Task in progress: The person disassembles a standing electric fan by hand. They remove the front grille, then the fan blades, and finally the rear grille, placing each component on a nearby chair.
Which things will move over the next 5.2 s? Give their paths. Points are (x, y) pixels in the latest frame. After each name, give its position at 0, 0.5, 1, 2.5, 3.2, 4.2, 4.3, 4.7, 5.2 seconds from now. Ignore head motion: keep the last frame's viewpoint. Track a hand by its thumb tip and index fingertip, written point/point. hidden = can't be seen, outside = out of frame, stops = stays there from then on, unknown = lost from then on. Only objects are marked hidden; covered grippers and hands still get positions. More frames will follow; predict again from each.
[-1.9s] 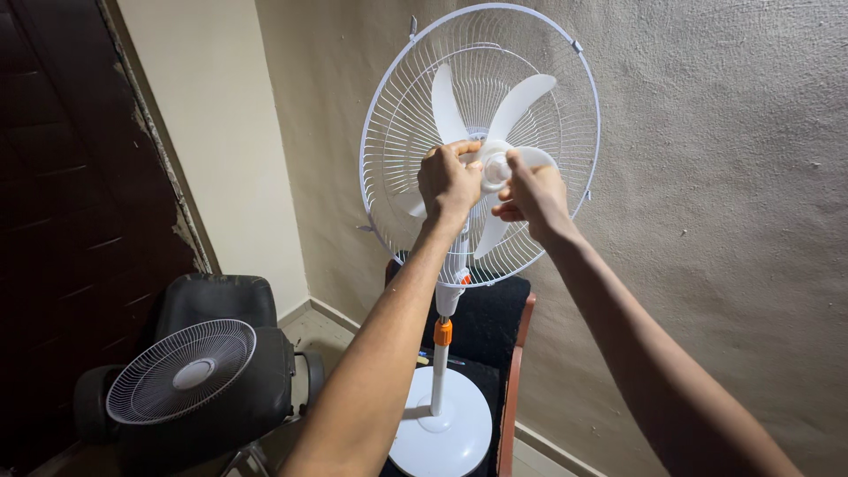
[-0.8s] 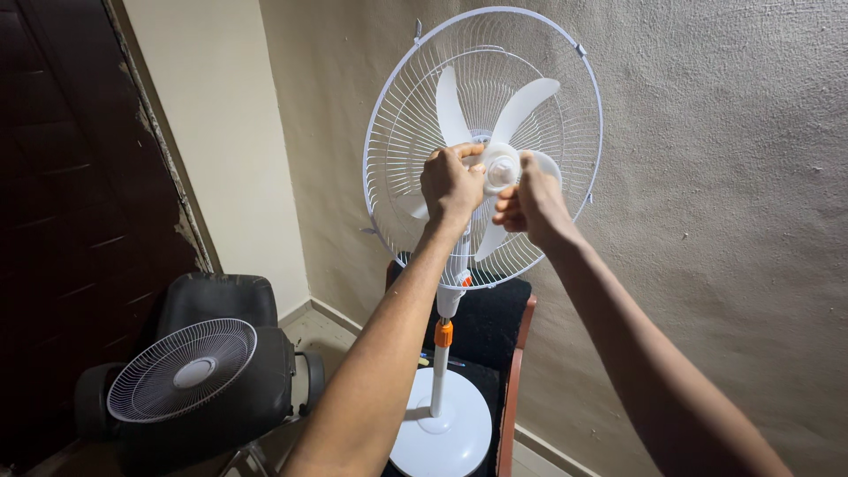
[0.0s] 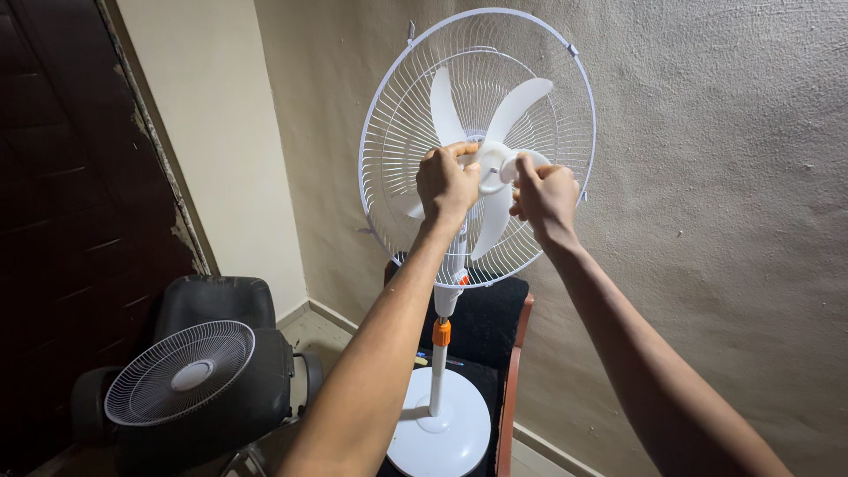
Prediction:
white five-blade fan propeller: (493, 167) (492, 164) (496, 171) (510, 161) (582, 265) (551, 310) (539, 322) (508, 330) (422, 382)
small white blade cap: (511, 170) (516, 223) (523, 212) (535, 217) hidden (574, 352) (571, 370) (638, 372) hidden
left hand: (475, 167)/(474, 146) (484, 168)/(470, 144) (486, 176)/(472, 154) (494, 168)/(481, 146) (546, 289)/(557, 275) (522, 316)/(497, 306) (509, 325)/(484, 313) (475, 337)/(454, 328) (388, 393)/(369, 387)
right hand: (523, 156)/(516, 184) (526, 215)/(515, 229) (524, 207)/(526, 203) (533, 196)/(542, 198) (617, 236)/(581, 248) (583, 334)/(562, 322) (581, 348)/(561, 341) (591, 358)/(623, 343) (419, 426)/(434, 348)

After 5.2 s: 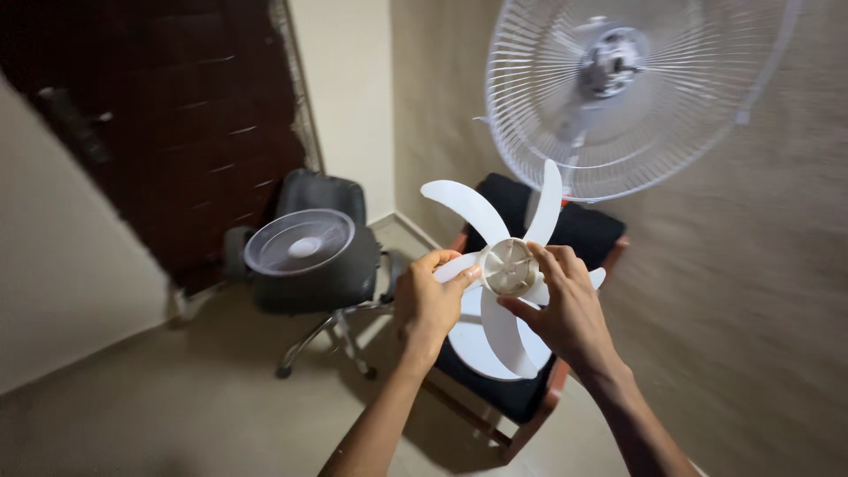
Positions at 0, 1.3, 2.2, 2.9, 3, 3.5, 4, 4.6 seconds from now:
white five-blade fan propeller: (509, 268) (298, 264) (305, 222) (323, 234) (325, 235) (331, 242) (329, 244) (304, 240)
left hand: (476, 270)/(459, 264) (287, 292)/(280, 258) (302, 237)/(293, 214) (317, 247)/(312, 227) (318, 248)/(314, 229) (325, 252)/(321, 236) (324, 255)/(325, 243) (271, 199)/(302, 206)
right hand: (500, 303)/(527, 240) (294, 285)/(306, 244) (306, 236)/(311, 206) (323, 249)/(330, 223) (326, 251)/(332, 225) (333, 258)/(336, 237) (329, 257)/(333, 235) (344, 205)/(328, 215)

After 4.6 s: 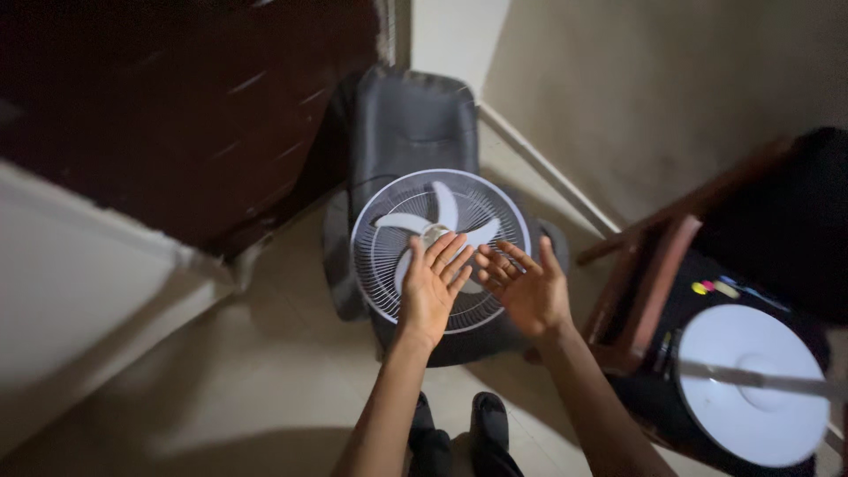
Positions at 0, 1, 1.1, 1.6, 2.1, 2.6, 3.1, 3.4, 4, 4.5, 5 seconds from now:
left hand: (412, 241)/(455, 234) outside outside outside outside unknown
right hand: (547, 242)/(501, 248) outside outside outside outside outside outside unknown

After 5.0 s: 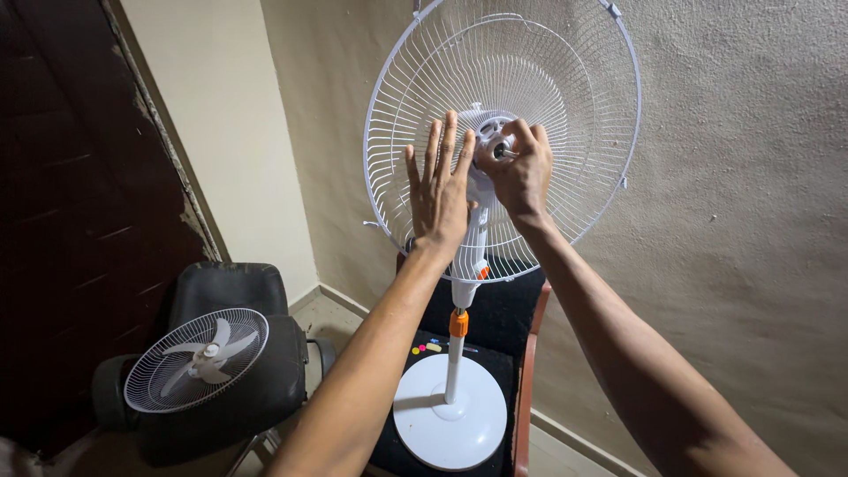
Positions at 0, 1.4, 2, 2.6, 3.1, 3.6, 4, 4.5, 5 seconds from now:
left hand: (474, 205)/(472, 129) (470, 198)/(464, 123) (460, 185)/(463, 122) (459, 194)/(462, 123) (456, 190)/(463, 123) (453, 186)/(464, 122) (450, 182)/(464, 121) (444, 182)/(463, 124) (458, 192)/(464, 125)
right hand: (482, 150)/(504, 133) (474, 153)/(514, 133) (493, 164)/(488, 126) (477, 165)/(500, 135) (496, 165)/(484, 137) (480, 161)/(506, 131) (486, 163)/(493, 131) (483, 156)/(503, 131) (482, 159)/(512, 127)

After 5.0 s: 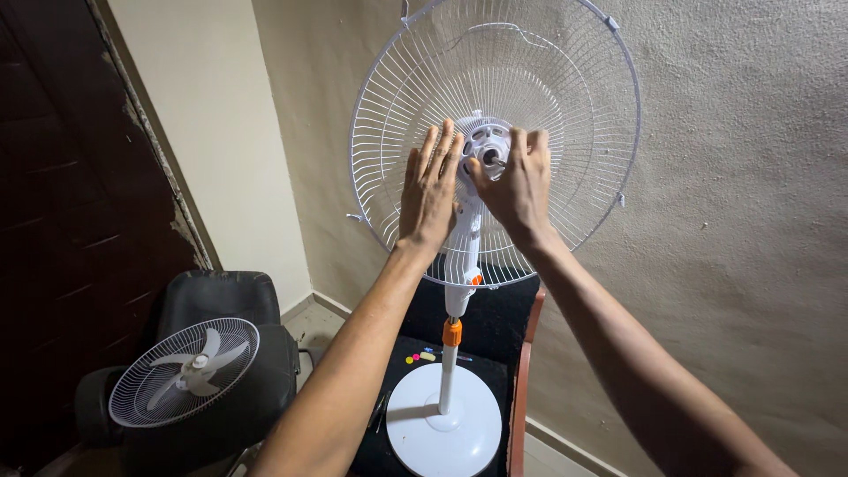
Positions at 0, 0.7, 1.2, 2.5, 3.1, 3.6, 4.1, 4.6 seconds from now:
right hand: (477, 168)/(507, 135) (487, 172)/(480, 137) (479, 163)/(516, 134) (483, 172)/(488, 140) (470, 168)/(505, 142) (486, 178)/(472, 153) (471, 164)/(505, 143) (477, 171)/(486, 141)

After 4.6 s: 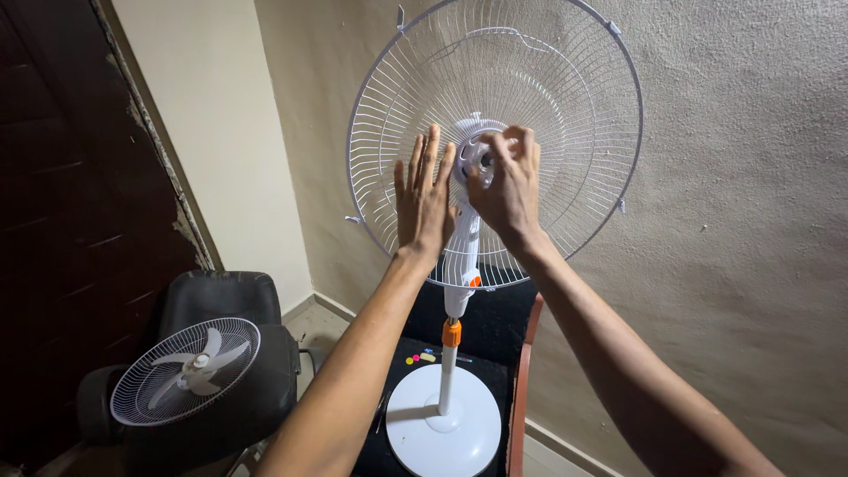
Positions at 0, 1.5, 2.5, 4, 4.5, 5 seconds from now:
white plastic grille lock nut: (486, 159) (490, 159) (490, 162) (514, 160) (556, 240) (615, 204)
left hand: (453, 209)/(449, 143) (453, 211)/(452, 143) (453, 210)/(453, 144) (471, 214)/(457, 172) (417, 200)/(399, 174) (375, 176)/(343, 133)
right hand: (477, 173)/(486, 143) (484, 180)/(469, 159) (497, 184)/(475, 159) (488, 170)/(521, 141) (553, 224)/(560, 220) (604, 197)/(634, 192)

